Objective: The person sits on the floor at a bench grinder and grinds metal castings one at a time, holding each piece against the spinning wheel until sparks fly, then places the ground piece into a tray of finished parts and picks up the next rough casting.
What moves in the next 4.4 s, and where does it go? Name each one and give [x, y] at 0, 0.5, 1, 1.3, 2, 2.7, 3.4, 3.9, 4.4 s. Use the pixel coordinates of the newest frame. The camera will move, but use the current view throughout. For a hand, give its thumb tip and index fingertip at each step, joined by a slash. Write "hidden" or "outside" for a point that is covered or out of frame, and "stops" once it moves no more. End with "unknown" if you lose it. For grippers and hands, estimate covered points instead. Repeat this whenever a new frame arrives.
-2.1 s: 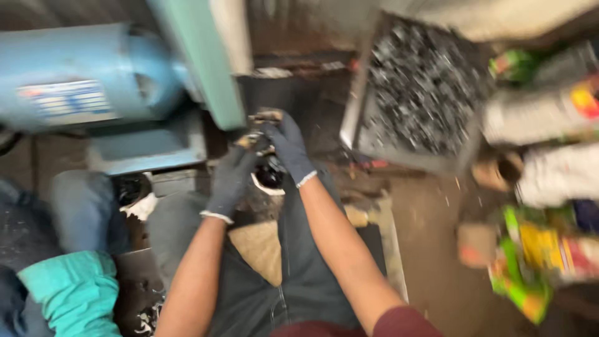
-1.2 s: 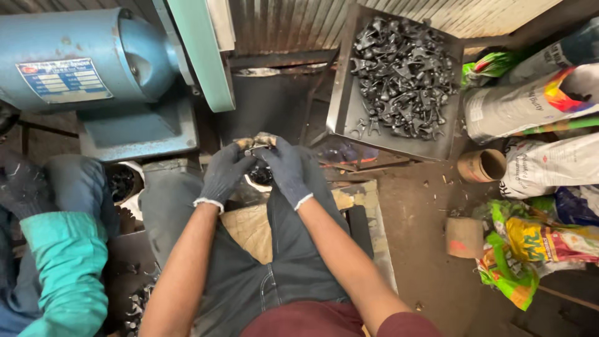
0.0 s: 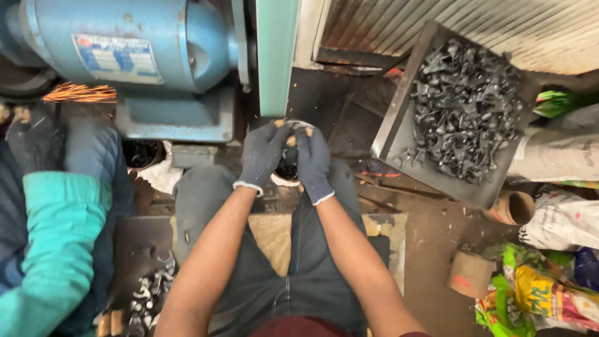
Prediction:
small forked metal casting: [294, 126] [276, 124] [279, 140] [272, 125] [283, 122] [282, 134] [284, 123] [273, 134] [275, 123]
left hand: [283, 130]/[281, 134] [272, 124]/[266, 136] [279, 142]/[268, 145] [262, 127]/[263, 130] [279, 123]/[275, 133] [275, 139]/[271, 137] [284, 131]/[276, 139] [265, 135]/[262, 132] [272, 130]/[266, 137]
right hand: [299, 136]/[297, 130] [286, 127]/[279, 121] [286, 147]/[289, 141] [275, 129]/[274, 123] [290, 130]/[288, 129] [286, 143]/[289, 137] [290, 131]/[288, 132] [282, 140]/[280, 140] [285, 129]/[282, 129]

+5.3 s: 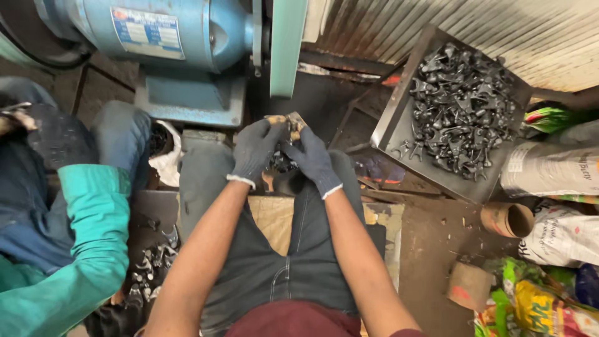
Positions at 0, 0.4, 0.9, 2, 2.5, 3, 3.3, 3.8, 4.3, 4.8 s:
small forked metal casting: [291, 126] [284, 126] [286, 117] [279, 116] [292, 124] [293, 109] hidden hidden hidden hidden
small forked metal casting: hidden hidden hidden hidden hidden hidden hidden [381, 126] [303, 135] [272, 112]
left hand: [282, 127]/[275, 128] [277, 129]/[281, 138] [277, 122]/[280, 126] [274, 121]/[276, 132] [286, 130]/[283, 134] [292, 120]/[297, 117] [290, 140]/[285, 134] [306, 128]/[322, 129] [295, 141]/[296, 123] [267, 113]/[259, 121]
right hand: [283, 146]/[294, 130] [279, 141]/[276, 122] [283, 127]/[277, 116] [278, 120]/[274, 115] [296, 126]/[296, 115] [303, 99]/[304, 91] [369, 131]/[375, 121] [362, 135]/[378, 122] [305, 140]/[304, 135] [276, 120]/[274, 119]

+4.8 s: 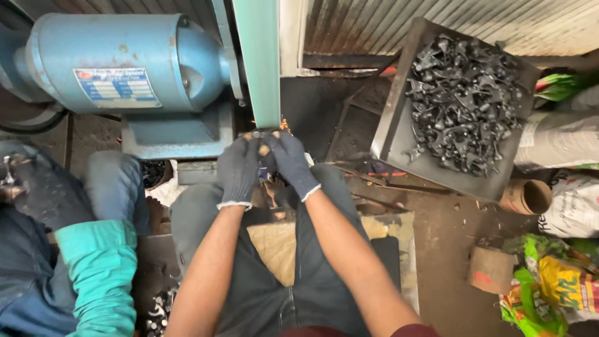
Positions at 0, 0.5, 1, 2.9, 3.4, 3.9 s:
small forked metal casting: [263, 135] [303, 135] [280, 132] [267, 130] [282, 128] [291, 119]
left hand: [258, 139]/[251, 147] [287, 142]/[287, 141] [276, 134]/[274, 145] [270, 141]/[271, 138] [276, 132]/[274, 137] [288, 130]/[288, 124]
right hand: [269, 142]/[267, 140] [303, 143]/[300, 137] [289, 134]/[285, 130] [278, 135]/[271, 128] [286, 126]/[282, 128] [301, 116]/[294, 116]

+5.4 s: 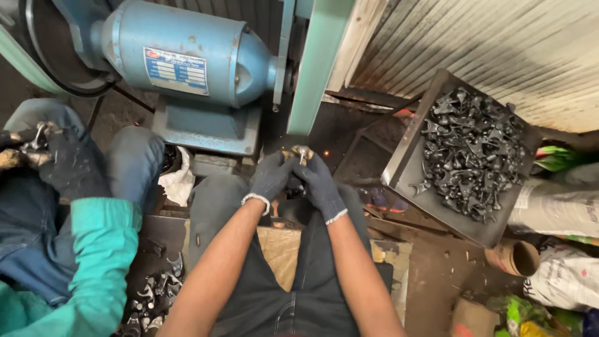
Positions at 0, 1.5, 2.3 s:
right hand: [298, 164]/[298, 146] [294, 167]/[291, 156] [310, 156]/[318, 139]

